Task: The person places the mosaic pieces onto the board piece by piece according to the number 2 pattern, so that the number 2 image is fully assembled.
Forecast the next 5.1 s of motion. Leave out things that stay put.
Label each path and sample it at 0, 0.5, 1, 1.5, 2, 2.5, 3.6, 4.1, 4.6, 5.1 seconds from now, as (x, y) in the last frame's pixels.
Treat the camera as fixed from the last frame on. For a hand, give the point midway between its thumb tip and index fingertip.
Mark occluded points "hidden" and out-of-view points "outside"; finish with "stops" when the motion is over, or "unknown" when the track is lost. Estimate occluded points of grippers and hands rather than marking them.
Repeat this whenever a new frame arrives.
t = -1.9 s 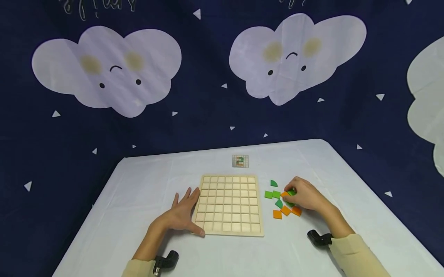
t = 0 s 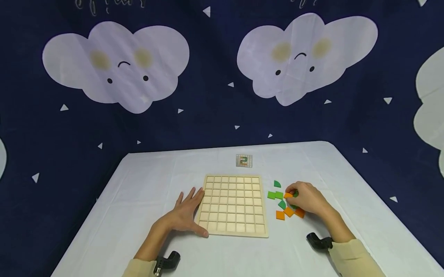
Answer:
orange square tile: (289, 195) (286, 194) (280, 191) (273, 189) (264, 187) (256, 184) (236, 184) (232, 185) (227, 184) (223, 186)
right hand: (287, 197) (284, 195) (279, 193) (271, 190) (263, 189) (253, 185) (236, 185) (230, 186) (225, 186) (223, 187)

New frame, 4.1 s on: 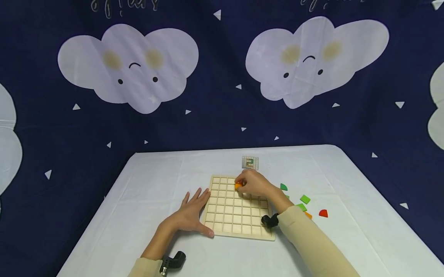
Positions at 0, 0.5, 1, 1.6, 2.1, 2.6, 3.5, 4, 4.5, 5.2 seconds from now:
right hand: (237, 187) (232, 187) (229, 188) (230, 188) (232, 188) (237, 184) (255, 182) (265, 186) (272, 192) (277, 199)

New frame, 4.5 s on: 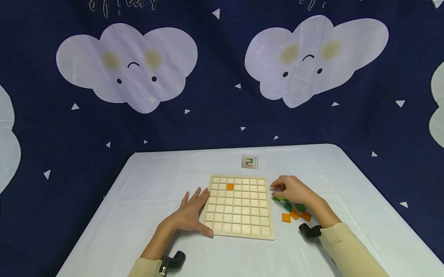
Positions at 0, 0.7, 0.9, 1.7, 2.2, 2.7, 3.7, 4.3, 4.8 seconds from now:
light green square tile: (276, 199) (277, 197) (277, 197) (273, 194) (269, 190) (260, 188) (246, 185) (240, 187) (237, 187)
right hand: (272, 192) (276, 198) (276, 198) (273, 195) (268, 191) (259, 188) (245, 186) (239, 188) (237, 189)

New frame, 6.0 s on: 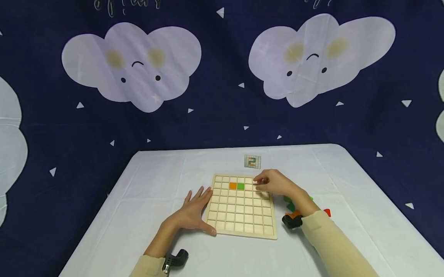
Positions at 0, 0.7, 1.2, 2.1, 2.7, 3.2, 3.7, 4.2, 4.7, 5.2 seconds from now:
dark green quarter-circle tile: (286, 186) (286, 186) (285, 186) (284, 186) (277, 184) (270, 184) (265, 183) (258, 184) (251, 185) (247, 187)
right hand: (255, 185) (271, 179) (281, 182) (285, 186) (277, 185) (270, 185) (265, 184) (258, 185) (251, 186) (247, 188)

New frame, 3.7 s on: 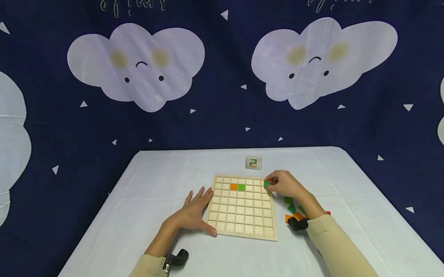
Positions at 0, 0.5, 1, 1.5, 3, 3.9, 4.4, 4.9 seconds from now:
dark green quarter-circle tile: (266, 184) (259, 185) (252, 186) (249, 188) stops
right hand: (266, 185) (259, 186) (252, 187) (248, 189) (248, 188) (256, 186) (261, 186) (266, 187)

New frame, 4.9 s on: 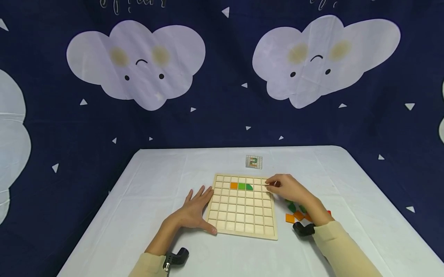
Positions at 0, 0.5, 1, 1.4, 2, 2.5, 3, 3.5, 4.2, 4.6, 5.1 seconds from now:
light green square tile: (288, 201) (288, 201) (288, 201) (289, 198) (289, 198) (284, 196) (277, 194) (269, 193) (260, 192) (255, 192) (250, 194)
right hand: (267, 187) (273, 189) (280, 193) (285, 197) (286, 199) (282, 198) (274, 195) (266, 194) (257, 193) (252, 194) (248, 195)

